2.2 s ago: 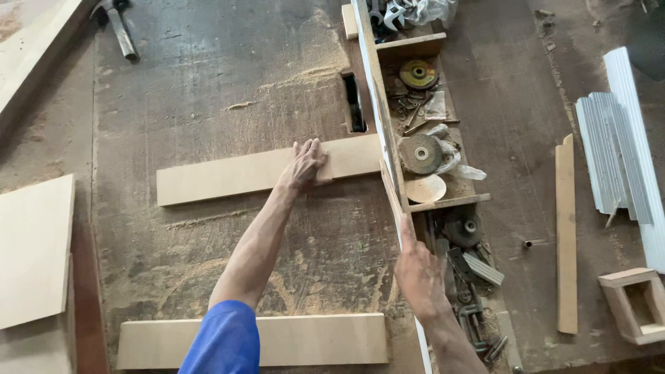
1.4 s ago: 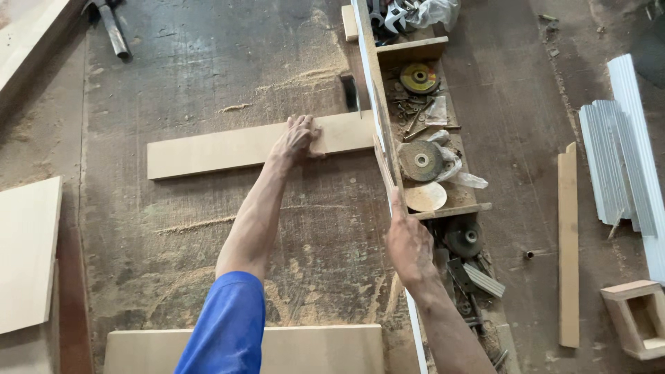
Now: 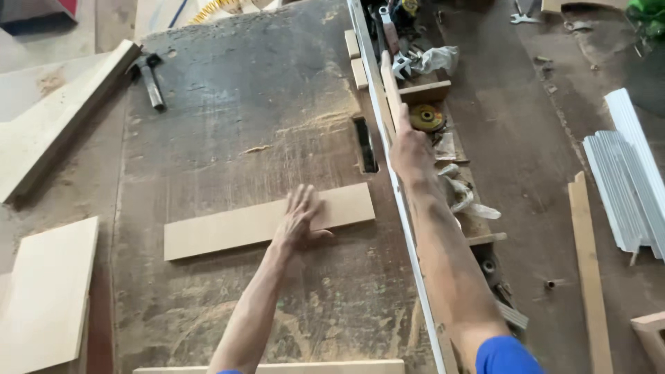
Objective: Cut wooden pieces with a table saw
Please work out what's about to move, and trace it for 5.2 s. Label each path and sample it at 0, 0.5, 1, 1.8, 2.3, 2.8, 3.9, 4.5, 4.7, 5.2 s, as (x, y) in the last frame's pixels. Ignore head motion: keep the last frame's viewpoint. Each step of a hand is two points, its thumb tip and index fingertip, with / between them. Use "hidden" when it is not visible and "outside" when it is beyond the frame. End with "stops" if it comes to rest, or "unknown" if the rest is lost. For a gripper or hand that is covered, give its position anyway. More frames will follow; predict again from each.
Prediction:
light wooden plank: (270, 221) (287, 203) (290, 204) (290, 202) (288, 184) (283, 164) (295, 208) (294, 204) (293, 197) (292, 179)
wooden push stick: (393, 93) (411, 241) (413, 244) (408, 236) (402, 215) (395, 189) (413, 232) (408, 245) (405, 234) (397, 210)
left hand: (327, 235)/(326, 202) (327, 215)/(324, 187) (327, 218)/(327, 190) (327, 217)/(325, 189) (321, 199)/(321, 176) (321, 177)/(320, 155) (318, 224)/(318, 194) (318, 222)/(319, 191) (319, 215)/(318, 186) (314, 195)/(315, 170)
right hand: (395, 144)/(398, 111) (426, 298)/(429, 252) (425, 298)/(431, 253) (423, 288)/(420, 250) (411, 263)/(410, 227) (404, 234)/(399, 200) (431, 284)/(434, 243) (418, 297)/(422, 253) (418, 283)/(417, 245) (409, 259)/(405, 222)

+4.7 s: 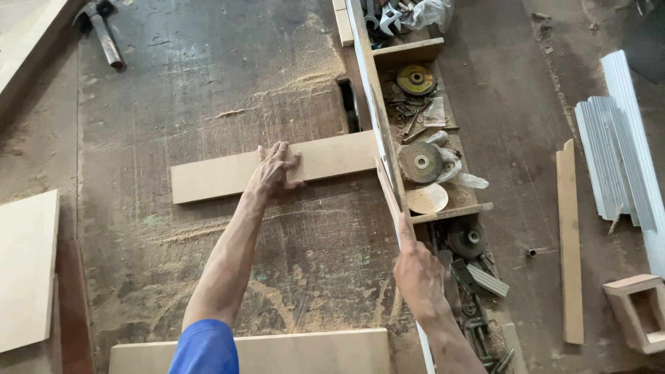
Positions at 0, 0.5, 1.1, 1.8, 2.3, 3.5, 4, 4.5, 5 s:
light wooden plank: (274, 166) (272, 146) (263, 125) (282, 182) (281, 174) (267, 120) (264, 179) (286, 177) (287, 175)
wooden push stick: (393, 204) (385, 179) (383, 145) (428, 161) (399, 218) (378, 140) (381, 25) (403, 220) (398, 219)
small wooden block: hidden hidden (364, 95) outside stops
small wooden block: hidden hidden hidden hidden hidden (359, 87) outside stops
left hand: (303, 185)/(300, 153) (297, 164)/(297, 137) (291, 138)/(292, 116) (291, 203)/(290, 179) (293, 195)/(290, 169) (281, 136)/(284, 115) (281, 197)/(281, 172) stops
right hand: (406, 253)/(406, 214) (397, 229)/(393, 190) (388, 187)/(386, 153) (440, 231)/(441, 187) (409, 273)/(414, 227) (387, 184)/(385, 151) (393, 91)/(397, 54) (419, 278)/(424, 239) (416, 276)/(415, 233)

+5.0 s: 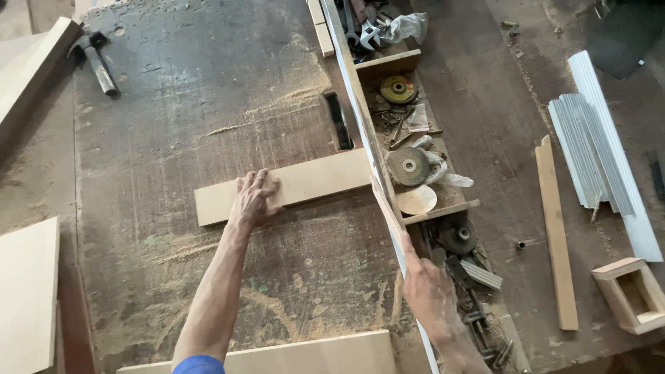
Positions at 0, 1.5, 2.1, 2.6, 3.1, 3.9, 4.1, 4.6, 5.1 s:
light wooden plank: (283, 187) (253, 175) (289, 189) (288, 189) (281, 162) (266, 141) (266, 179) (292, 183) (292, 176)
wooden push stick: (391, 220) (348, 59) (394, 228) (388, 220) (376, 188) (355, 59) (430, 42) (394, 221) (384, 208)
left hand: (281, 210)/(278, 183) (255, 197)/(252, 173) (280, 212)/(277, 183) (281, 212)/(279, 186) (275, 183)/(272, 162) (263, 161)/(261, 137) (262, 202)/(261, 177) (294, 204)/(289, 178) (294, 197)/(288, 172)
right hand: (412, 273)/(407, 232) (355, 99)/(351, 86) (414, 283)/(417, 245) (402, 271)/(402, 231) (391, 233)/(387, 201) (364, 104)/(360, 70) (441, 109)/(450, 73) (416, 280)/(416, 239) (398, 255)/(394, 220)

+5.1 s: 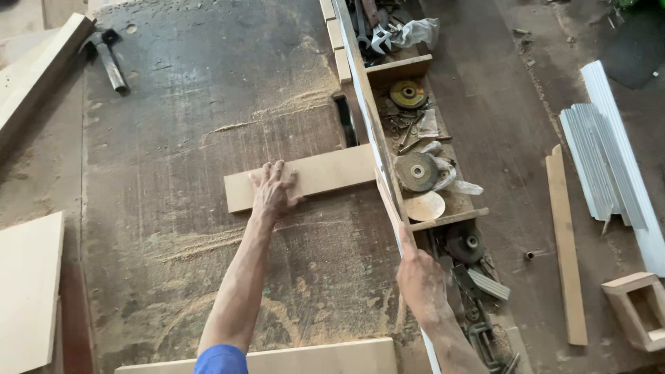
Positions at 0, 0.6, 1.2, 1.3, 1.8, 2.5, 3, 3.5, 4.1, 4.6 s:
light wooden plank: (300, 178) (293, 143) (267, 137) (264, 158) (310, 181) (301, 155) (293, 130) (260, 171) (317, 199) (315, 197)
wooden push stick: (394, 213) (379, 171) (371, 78) (393, 80) (402, 224) (382, 184) (373, 152) (359, 63) (409, 211) (396, 238)
small wooden block: hidden hidden hidden hidden hidden hidden (354, 112) (335, 59) stops
left hand: (302, 199)/(297, 174) (291, 164)/(290, 143) (269, 156)/(268, 134) (263, 181)/(262, 158) (314, 200)/(312, 174) (305, 175)/(303, 153) (302, 149)/(299, 126) (269, 188)/(265, 164) (275, 231)/(268, 197) (274, 228)/(274, 201)
right hand: (407, 261)/(404, 226) (392, 212)/(387, 181) (384, 125)/(380, 93) (404, 138)/(403, 103) (418, 275)/(423, 236) (395, 236)/(393, 203) (385, 189)/(379, 163) (371, 101)/(366, 73) (432, 267)/(436, 227) (412, 290)/(410, 254)

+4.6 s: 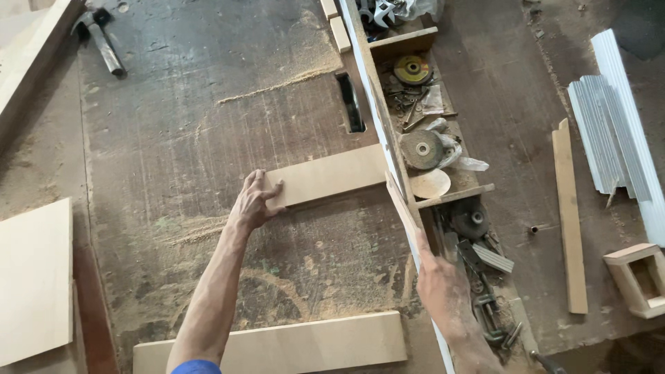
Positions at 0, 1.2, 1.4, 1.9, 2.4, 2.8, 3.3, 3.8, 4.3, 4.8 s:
light wooden plank: (322, 178) (318, 163) (315, 152) (311, 128) (299, 110) (288, 196) (341, 186) (336, 170) (328, 144) (322, 121)
wooden push stick: (406, 216) (400, 202) (396, 185) (386, 158) (376, 123) (360, 40) (436, 197) (413, 219) (397, 180) (387, 153)
small wooden block: hidden hidden hidden hidden (355, 69) (340, 13) outside stops
left hand: (282, 210)/(281, 183) (312, 187)/(311, 164) (309, 176)/(307, 153) (303, 157)/(301, 137) (295, 136)/(295, 116) (284, 224)/(281, 202) (316, 216)/(314, 183) (311, 198)/(312, 169) (310, 171)/(306, 144) (301, 147)/(300, 124)
right hand: (422, 266)/(420, 231) (417, 253)/(417, 213) (416, 236)/(411, 198) (402, 203)/(396, 173) (386, 156)/(380, 130) (370, 73)/(362, 56) (457, 255)/(463, 223) (429, 267)/(428, 228) (420, 229)/(412, 192) (402, 194)/(397, 162)

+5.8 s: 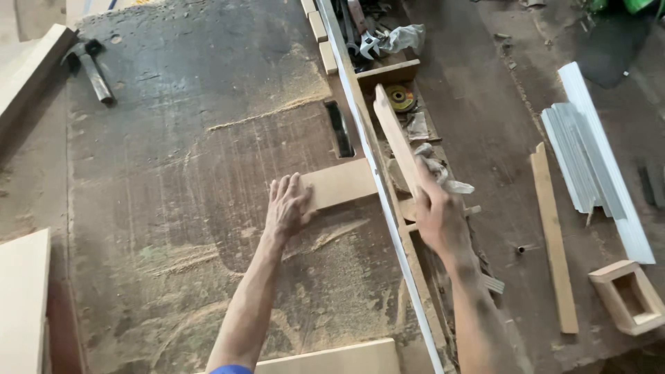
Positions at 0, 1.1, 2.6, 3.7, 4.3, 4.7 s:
light wooden plank: (330, 186) (318, 164) (335, 193) (321, 154) (309, 126) (303, 153)
wooden push stick: (398, 142) (386, 201) (407, 193) (380, 188) (364, 143) (361, 67)
small wooden block: hidden hidden hidden hidden (343, 103) (332, 53)
left hand: (316, 214)/(311, 189) (312, 189)/(308, 168) (312, 223)/(305, 199) (299, 181)/(296, 163) (291, 144)/(288, 135) (283, 186)/(280, 165)
right hand: (418, 210)/(413, 178) (405, 244)/(398, 207) (432, 250)/(432, 212) (396, 234)/(390, 200) (377, 178)/(370, 151) (370, 113)/(363, 79)

